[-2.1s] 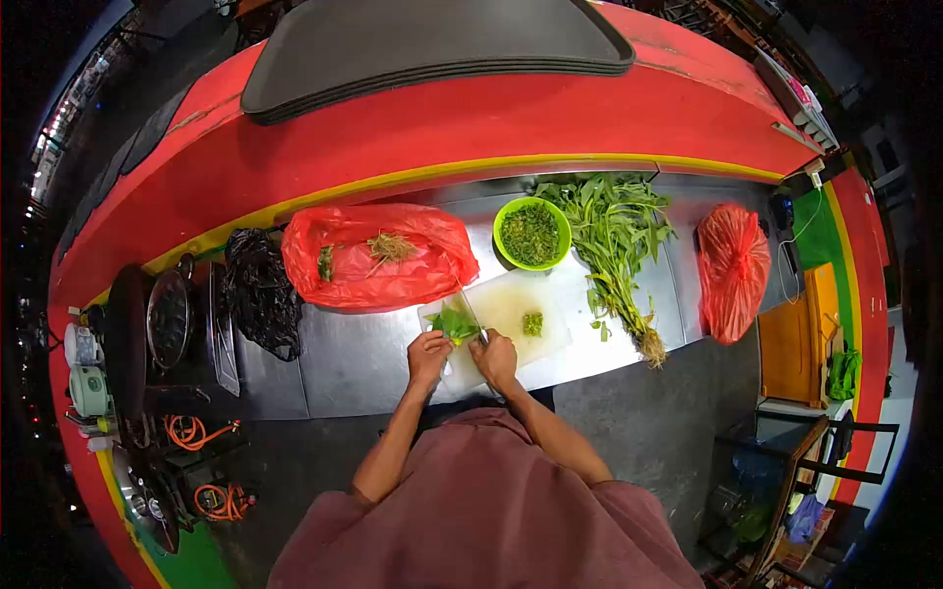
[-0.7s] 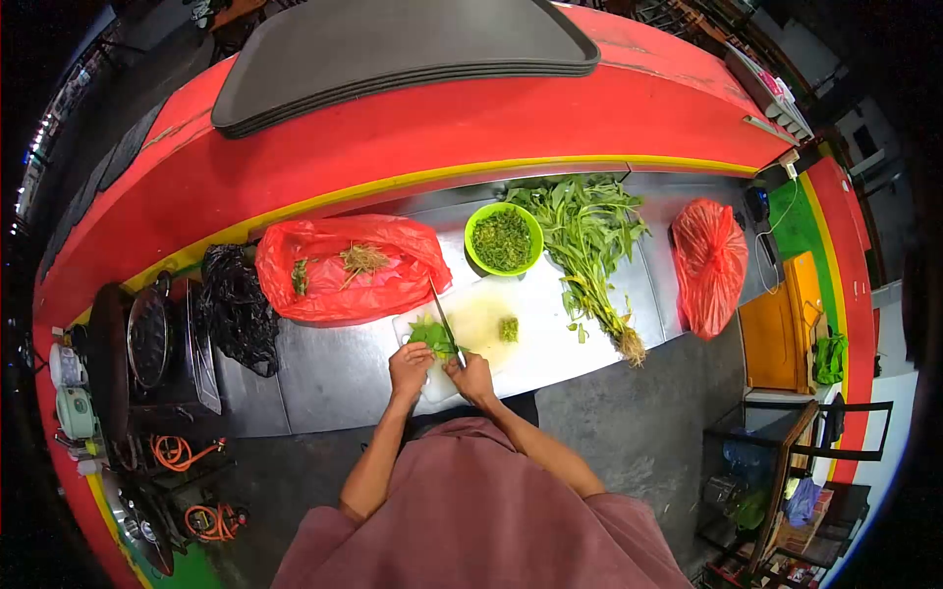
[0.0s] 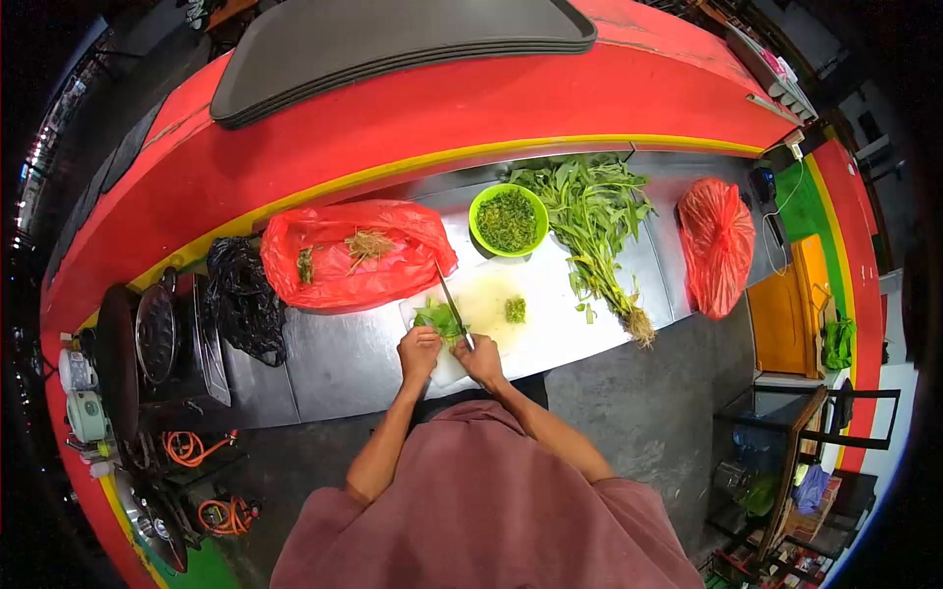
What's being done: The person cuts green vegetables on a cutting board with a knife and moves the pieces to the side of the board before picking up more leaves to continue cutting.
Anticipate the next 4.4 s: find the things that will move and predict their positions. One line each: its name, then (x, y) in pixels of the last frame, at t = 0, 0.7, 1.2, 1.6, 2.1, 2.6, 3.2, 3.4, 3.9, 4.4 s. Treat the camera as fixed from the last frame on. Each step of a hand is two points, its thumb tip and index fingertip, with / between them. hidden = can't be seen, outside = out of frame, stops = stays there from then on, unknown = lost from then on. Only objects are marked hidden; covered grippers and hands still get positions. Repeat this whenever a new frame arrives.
left hand: (440, 335)/(432, 325) (441, 335)/(421, 322) (448, 342)/(429, 328) (449, 342)/(432, 331) (448, 344)/(438, 337) (434, 343)/(428, 332) (436, 331)/(433, 326) (436, 339)/(435, 336) stops

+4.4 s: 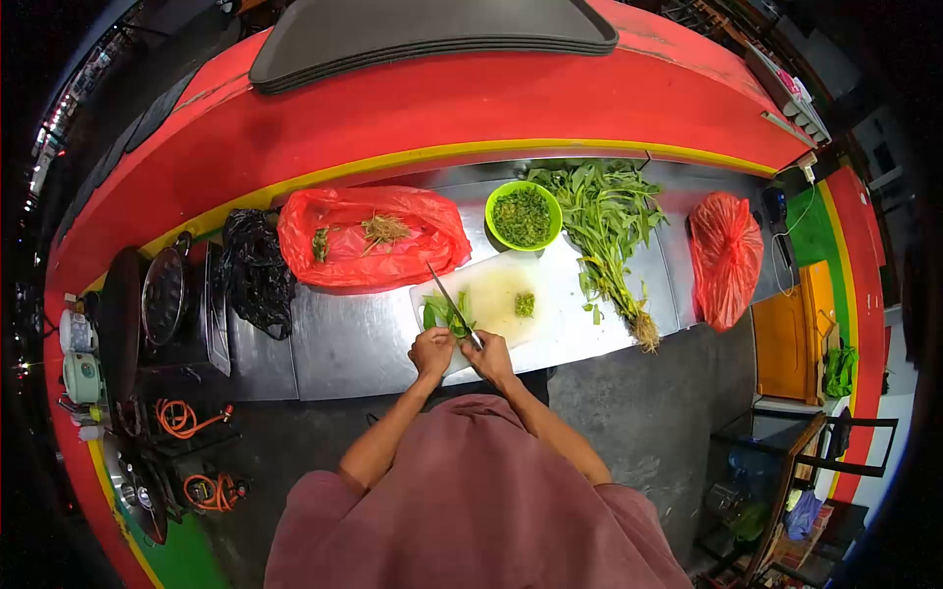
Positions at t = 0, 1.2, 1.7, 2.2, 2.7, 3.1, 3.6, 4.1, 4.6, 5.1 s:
left hand: (451, 331)/(447, 328) (460, 333)/(444, 323) (449, 318)/(439, 310) (447, 323)/(441, 315) (426, 301)/(424, 292) (451, 333)/(450, 334) (456, 328)/(452, 329) (456, 330)/(451, 330) (446, 338)/(460, 327) (445, 334)/(460, 327)

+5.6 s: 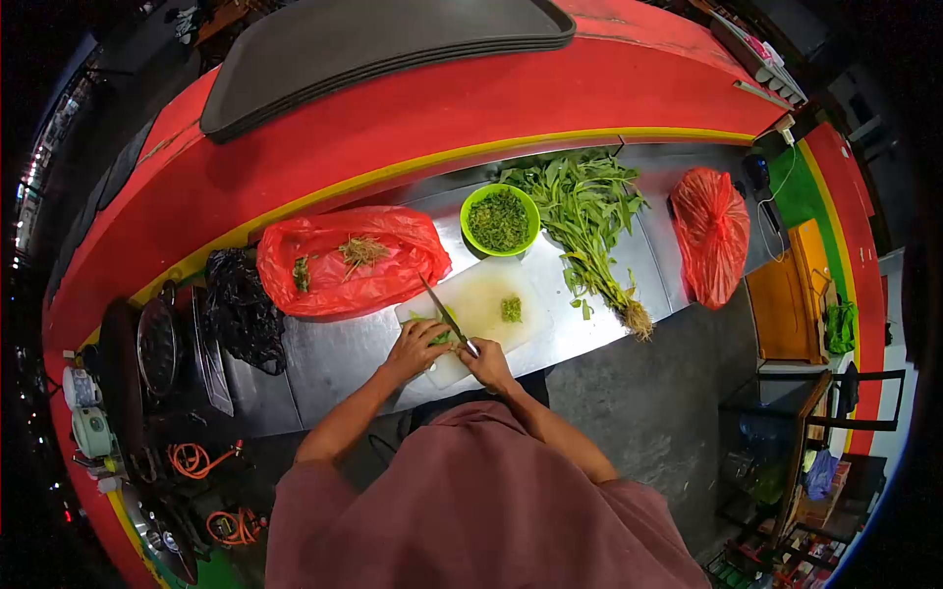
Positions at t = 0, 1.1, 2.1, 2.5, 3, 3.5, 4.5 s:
kitchen knife: (449, 318) (509, 330) (519, 349) (475, 316) (457, 316) (506, 326) (492, 317)
small bunch of green leaves: (438, 328) (449, 321) (457, 319) (442, 332) (437, 334) (447, 312) (465, 348)
left hand: (438, 347)/(448, 343) (456, 335)/(462, 328) (469, 317)/(471, 314) (455, 297)/(453, 292) (452, 298)/(451, 292) (457, 303)/(456, 299) (469, 324)/(467, 319)
right hand: (458, 346)/(463, 347) (509, 360)/(509, 361) (521, 384)/(521, 385) (460, 356)/(467, 353) (448, 349)/(457, 351) (482, 362)/(485, 364) (483, 346)/(486, 341)

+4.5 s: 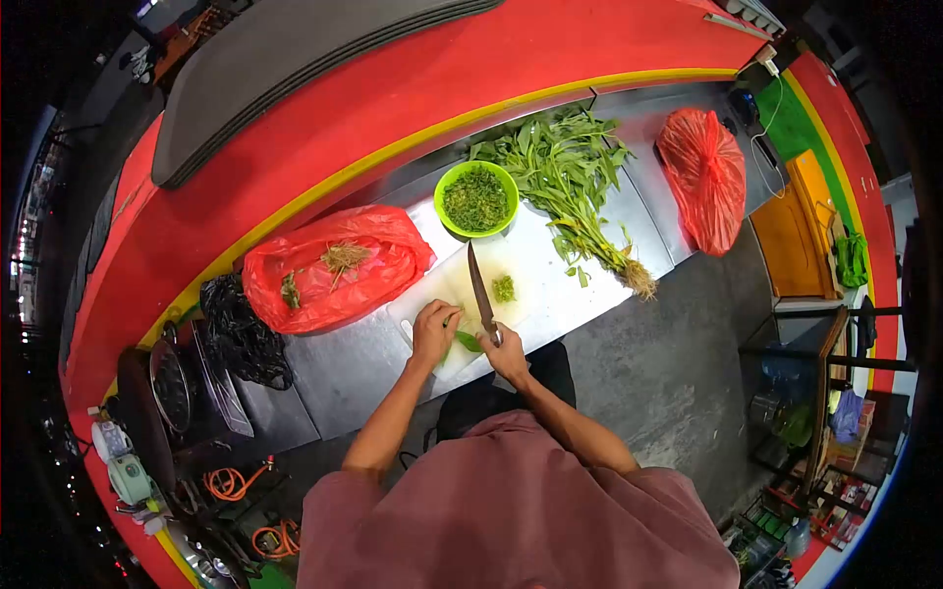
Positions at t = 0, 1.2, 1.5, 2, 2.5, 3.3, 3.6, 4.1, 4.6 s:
kitchen knife: (483, 299) (480, 318) (501, 322) (489, 329) (495, 330) (490, 322) (489, 328) (488, 325) (480, 316)
small bunch of green leaves: (460, 336) (461, 335) (467, 343) (473, 345) stops
right hand: (478, 331)/(482, 324) (482, 353)/(482, 357) (516, 353)/(516, 336) (508, 355)/(505, 340) (516, 354)/(512, 338) (514, 345)/(509, 334) (508, 349)/(505, 336) (506, 343)/(503, 333) (499, 334)/(496, 328)

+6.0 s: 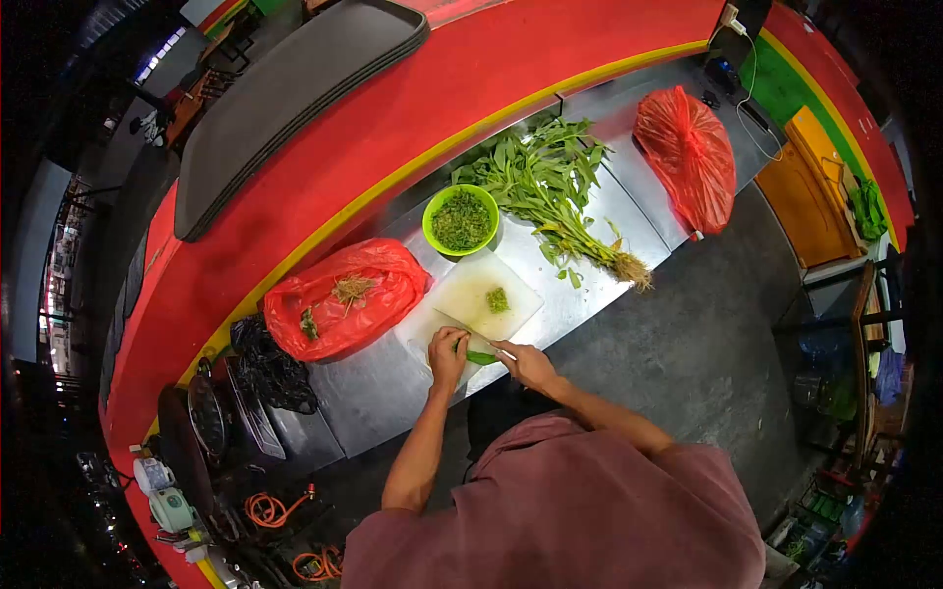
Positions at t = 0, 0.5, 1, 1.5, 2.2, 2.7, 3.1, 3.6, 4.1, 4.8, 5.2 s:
kitchen knife: (474, 334) (483, 314) (483, 326) (473, 319) (472, 317) (467, 317) (484, 318) (483, 334) (478, 323) (486, 316) (495, 340)
right hand: (496, 351)/(494, 340) (508, 337)/(507, 324) (506, 349)/(504, 336) (497, 339)/(494, 329) (492, 334)/(488, 328) (490, 334)/(488, 327) (495, 346)/(500, 329) (479, 361)/(482, 366) (485, 357)/(481, 343) (492, 353)/(489, 343) (515, 361)/(510, 345)

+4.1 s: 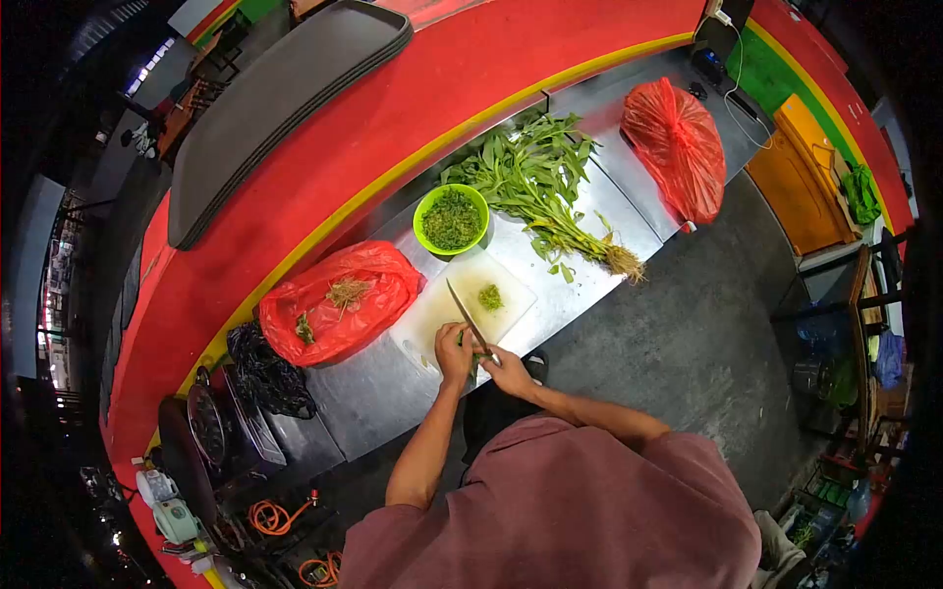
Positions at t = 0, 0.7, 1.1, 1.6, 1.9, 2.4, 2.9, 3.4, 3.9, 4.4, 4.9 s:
kitchen knife: (471, 321) (479, 314) (490, 337) (488, 338) (488, 341) (468, 322) (480, 335) (477, 332) (469, 325) (464, 324) (455, 319)
small bunch of green leaves: (471, 355) (463, 348) (459, 340) (457, 339) (457, 340) (462, 345) (466, 354) stops
right hand: (480, 355)/(476, 341) (487, 351)/(483, 341) (510, 358)/(505, 342) (507, 357)/(502, 342) (506, 361)/(504, 348) (492, 341)/(490, 332) (499, 349)/(498, 339) (500, 351)/(495, 337) (490, 341)/(488, 332) (488, 341)/(485, 330) (481, 339)/(480, 330)

